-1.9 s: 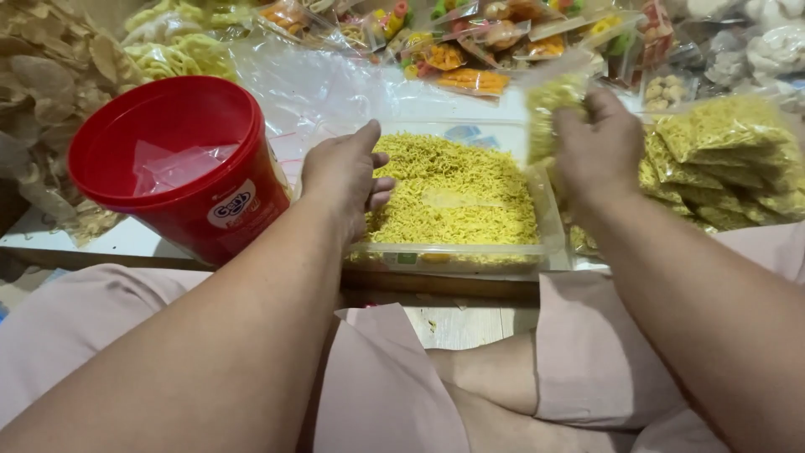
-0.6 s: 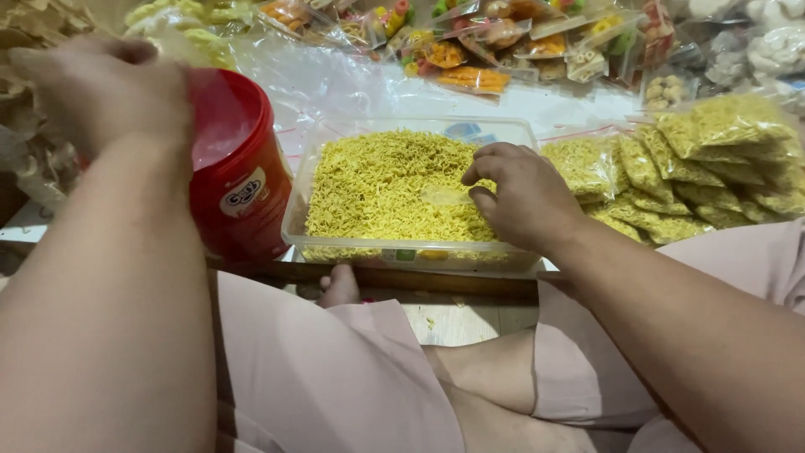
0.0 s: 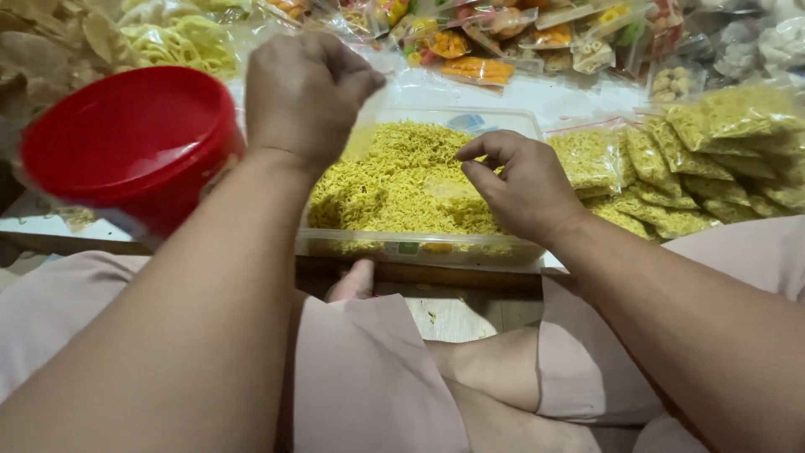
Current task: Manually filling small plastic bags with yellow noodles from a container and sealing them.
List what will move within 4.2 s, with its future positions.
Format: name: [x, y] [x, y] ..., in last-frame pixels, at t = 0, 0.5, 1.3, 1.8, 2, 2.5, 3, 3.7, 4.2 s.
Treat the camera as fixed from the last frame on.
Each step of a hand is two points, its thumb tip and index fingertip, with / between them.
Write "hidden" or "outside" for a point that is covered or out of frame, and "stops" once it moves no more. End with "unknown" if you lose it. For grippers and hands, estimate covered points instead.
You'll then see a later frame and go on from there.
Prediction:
small zip bag of noodles: [362, 126] [434, 163] [423, 186] [418, 197] [416, 201] [432, 180] [408, 165] [388, 165] [424, 173]
clear plastic spoon: [449, 190] [450, 190] [452, 190] [458, 201] [452, 211] [450, 164] [444, 119] [437, 206] [436, 173]
left hand: [377, 65]/[366, 73] [428, 160]/[421, 156] [380, 202]/[394, 177] [371, 224]/[378, 210] [397, 222]/[412, 189] [411, 203]/[432, 125] [436, 173]/[398, 68] [358, 186]/[378, 100] [424, 206]/[421, 104]
right hand: [469, 163]/[458, 161] [447, 155]/[437, 142] [489, 191]/[474, 177] [499, 198]/[477, 198] [478, 206]/[471, 215] [478, 176]/[463, 189] [482, 130]/[461, 117] [465, 208]/[453, 205] [460, 173]/[446, 170]

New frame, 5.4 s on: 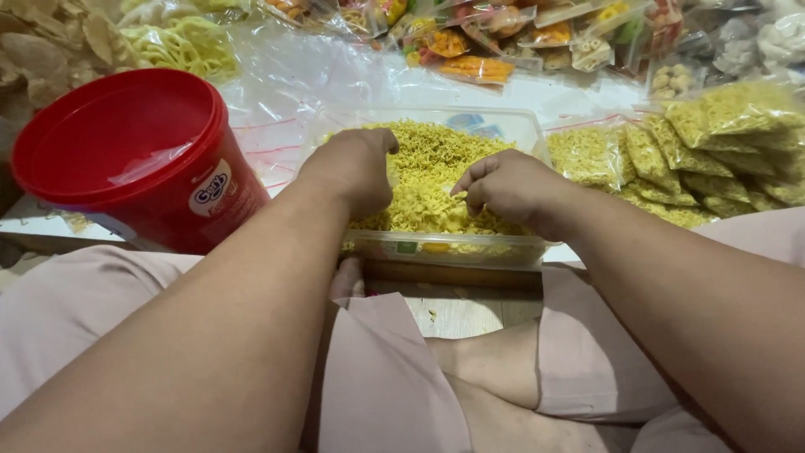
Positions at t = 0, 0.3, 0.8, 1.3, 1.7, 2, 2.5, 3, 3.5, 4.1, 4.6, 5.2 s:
small zip bag of noodles: [392, 179] [416, 186] [427, 165] [391, 149] [398, 177] [416, 187] [401, 189] [431, 190] [461, 173] [438, 168] [443, 173] [449, 177]
clear plastic spoon: [436, 201] [438, 184] [435, 149] [463, 189] [433, 194] [434, 182] [431, 117] hidden hidden hidden hidden hidden
left hand: [366, 188]/[392, 149] [392, 204]/[415, 158] [437, 191]/[436, 118] [378, 162]/[376, 80] [367, 191]/[396, 119] [389, 195]/[418, 120] [418, 166]/[402, 79] [435, 163]/[419, 87] [440, 145]/[444, 143] [435, 133]/[424, 124] [445, 144]/[438, 138] [447, 135]/[440, 142]
right hand: [473, 208]/[458, 203] [474, 186]/[460, 176] [462, 161]/[449, 159] [507, 183]/[469, 171] [473, 191]/[458, 189] [467, 175]/[454, 171] [475, 124]/[456, 112] [454, 143]/[449, 134] [459, 134]/[460, 121] [461, 140]/[461, 142] [464, 139]/[461, 141] [461, 125]/[459, 140]

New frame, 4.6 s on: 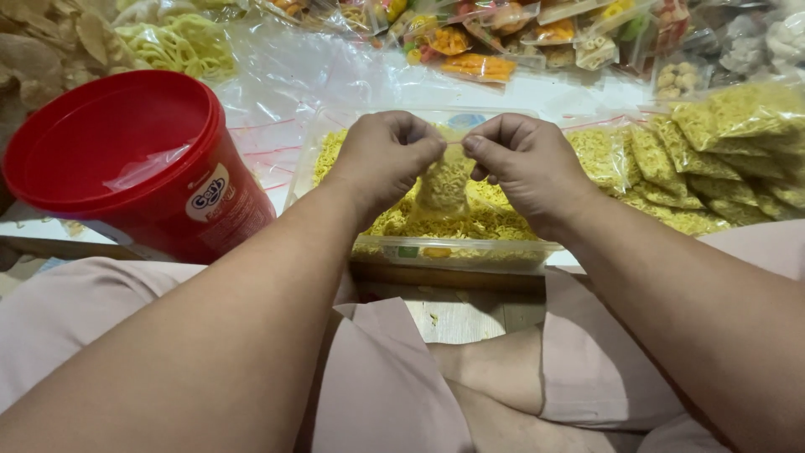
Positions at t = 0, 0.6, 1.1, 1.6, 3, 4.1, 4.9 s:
red plastic bucket: [138, 167] [138, 167] [138, 167] [138, 167] [211, 179] [159, 164] [159, 164]
small zip bag of noodles: [444, 177] [451, 181] [437, 163] [444, 172] [615, 149] stops
small zip bag of noodles: hidden hidden hidden hidden hidden [445, 175] [433, 193]
left hand: [446, 148]/[439, 142] [448, 140]/[441, 146] [427, 122]/[409, 146] [426, 133]/[429, 159] [170, 58]/[157, 37] [430, 148]/[417, 148] [435, 159]/[421, 161]
right hand: [466, 143]/[463, 145] [463, 129]/[461, 144] [449, 151]/[453, 166] [436, 199]/[426, 151] [480, 212]/[480, 204] [471, 148]/[475, 151] [450, 164]/[450, 143]

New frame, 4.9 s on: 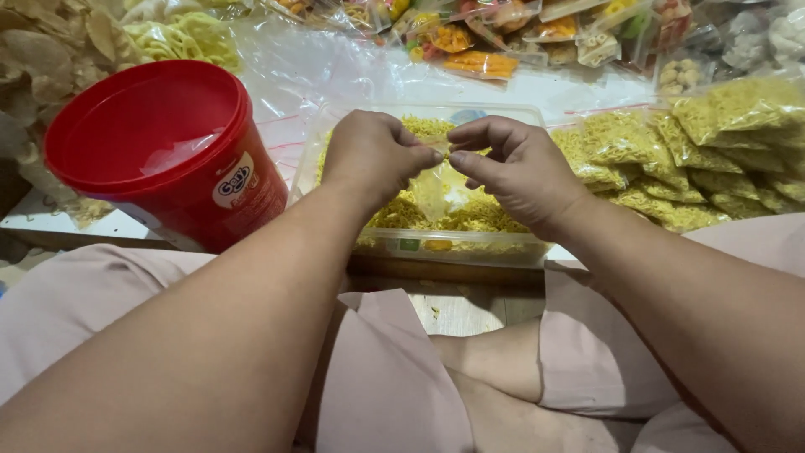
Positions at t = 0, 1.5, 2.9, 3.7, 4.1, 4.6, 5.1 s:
small zip bag of noodles: [433, 186] [417, 153] [416, 172] [388, 151] [355, 162] [390, 175] [409, 166]
clear plastic spoon: hidden hidden [435, 173] [456, 117] [438, 201] [440, 172] [431, 151]
left hand: [434, 153]/[420, 156] [449, 184]/[427, 158] [428, 202]/[407, 163] [414, 153]/[398, 113] [376, 125]/[343, 78] [386, 187]/[396, 155] [425, 180]/[414, 141]
right hand: [449, 157]/[449, 137] [454, 154]/[437, 153] [462, 171]/[455, 171] [491, 105]/[487, 107] [462, 198]/[456, 199] [486, 156]/[475, 156] [463, 136]/[450, 129]

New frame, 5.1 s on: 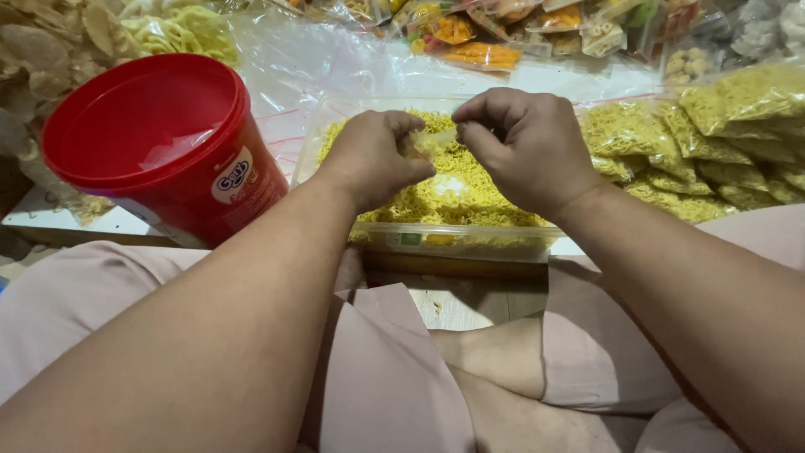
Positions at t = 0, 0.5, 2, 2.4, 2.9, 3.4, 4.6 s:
small zip bag of noodles: [413, 157] [355, 138] [407, 167] [447, 152] [440, 152] [438, 150] [440, 143]
clear plastic spoon: [435, 141] [471, 115] hidden hidden hidden hidden hidden
left hand: [430, 171]/[418, 132] [372, 110]/[345, 82] [433, 153]/[406, 111] [438, 126]/[437, 117] [429, 122]/[432, 127] [423, 121]/[428, 127] [421, 131]/[425, 127]
right hand: [468, 126]/[455, 118] [505, 95]/[493, 97] [481, 107]/[474, 106] [470, 129]/[467, 119] [463, 123]/[466, 110] [462, 124]/[463, 114] [474, 124]/[464, 120]

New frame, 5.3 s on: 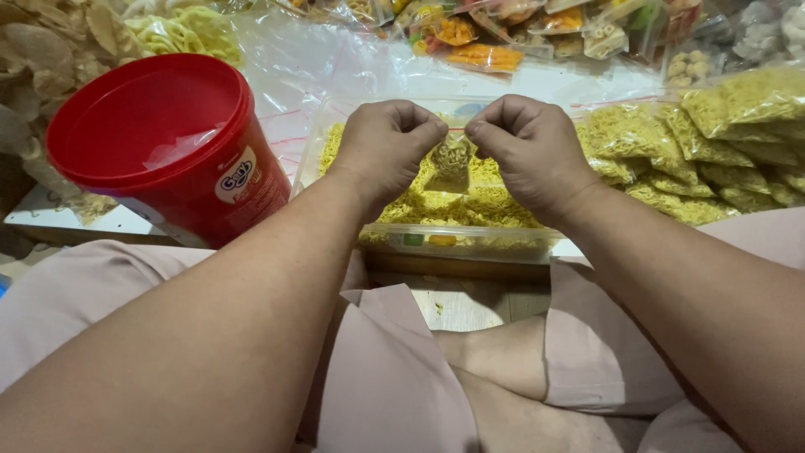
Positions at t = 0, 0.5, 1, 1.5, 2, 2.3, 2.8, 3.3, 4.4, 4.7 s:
small zip bag of noodles: [450, 157] [449, 159] [445, 169] [456, 173] [453, 170] [449, 160] [451, 173] [446, 161] [642, 61] [649, 112]
left hand: [445, 129]/[446, 130] [448, 135]/[449, 131] [445, 141]/[446, 142] [450, 146]/[450, 145] [448, 149]/[448, 146] [430, 144]/[433, 145] [443, 154]/[448, 148] [437, 134]/[437, 139] [405, 101]/[400, 120] [397, 102]/[389, 112]
right hand: [473, 126]/[467, 128] [464, 130]/[460, 126] [464, 136]/[460, 140] [472, 137]/[468, 142] [466, 144]/[463, 145] [467, 141]/[466, 139] [462, 148]/[459, 150] [457, 137]/[461, 133] [639, 76]/[639, 41] [614, 117]/[647, 128]

